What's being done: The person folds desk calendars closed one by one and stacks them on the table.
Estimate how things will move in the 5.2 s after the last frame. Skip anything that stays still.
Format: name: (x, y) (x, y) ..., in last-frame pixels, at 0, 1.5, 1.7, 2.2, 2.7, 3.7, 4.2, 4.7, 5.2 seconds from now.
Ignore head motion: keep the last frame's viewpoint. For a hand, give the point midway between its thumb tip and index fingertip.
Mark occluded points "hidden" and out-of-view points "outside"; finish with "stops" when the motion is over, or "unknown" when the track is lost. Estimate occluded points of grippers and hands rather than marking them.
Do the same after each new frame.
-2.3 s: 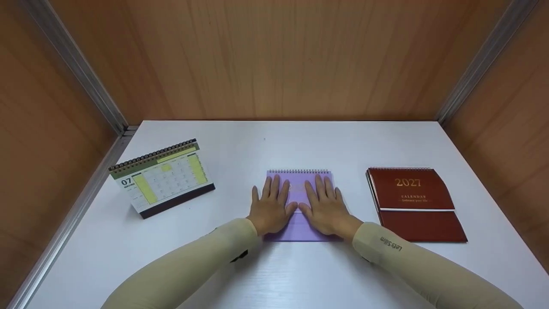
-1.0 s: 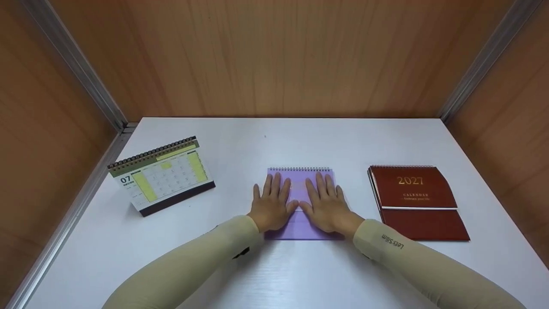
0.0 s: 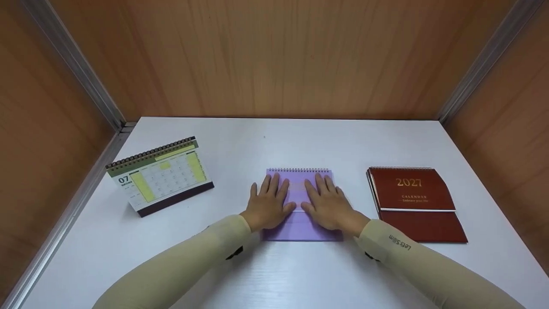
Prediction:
purple 2027 desk calendar: (301, 204) (301, 204) (301, 204) (302, 205) (302, 203) (301, 194) (310, 189) (326, 184) (351, 177)
left hand: (287, 192) (260, 190) (260, 193) (263, 196) (262, 195) (263, 186) (270, 181) (286, 176) (310, 169)
right hand: (301, 192) (338, 190) (337, 191) (332, 193) (330, 194) (331, 187) (340, 181) (358, 175) (384, 169)

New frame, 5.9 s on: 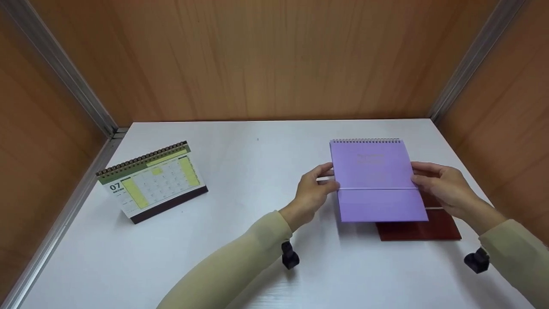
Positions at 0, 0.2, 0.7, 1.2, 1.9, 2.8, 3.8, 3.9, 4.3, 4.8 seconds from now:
purple 2027 desk calendar: (376, 180) (383, 183) (399, 190) (409, 196) (412, 200) stops
left hand: (333, 174) (341, 176) (356, 185) (367, 191) stops
right hand: (407, 171) (414, 174) (428, 182) (436, 188) (438, 191) (437, 192) (437, 193) (437, 193) (437, 192) (439, 188)

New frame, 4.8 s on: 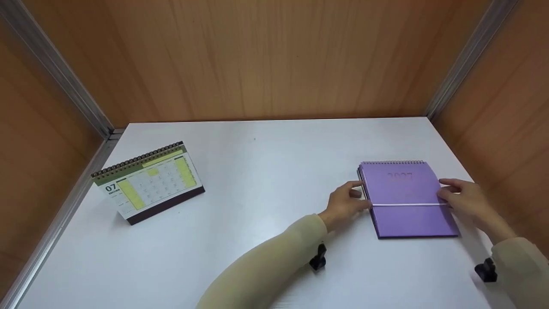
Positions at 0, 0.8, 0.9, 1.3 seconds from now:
left hand: (363, 194) (294, 170) (284, 168) (230, 157)
right hand: (435, 186) (415, 163) (410, 160) (380, 156)

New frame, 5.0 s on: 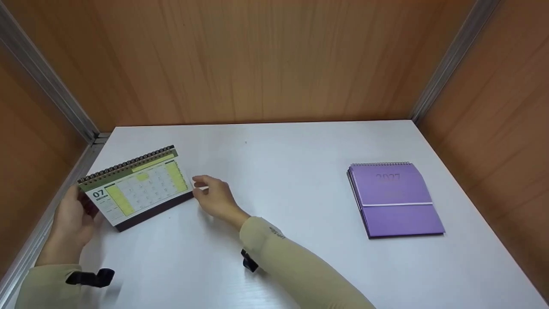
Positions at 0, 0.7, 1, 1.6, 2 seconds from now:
dark brown desk calendar with green pages: (138, 188) (138, 188) (139, 186) (135, 178) (134, 175)
left hand: (84, 181) (85, 174) (78, 169) (68, 164) (67, 161)
right hand: (188, 184) (182, 176) stops

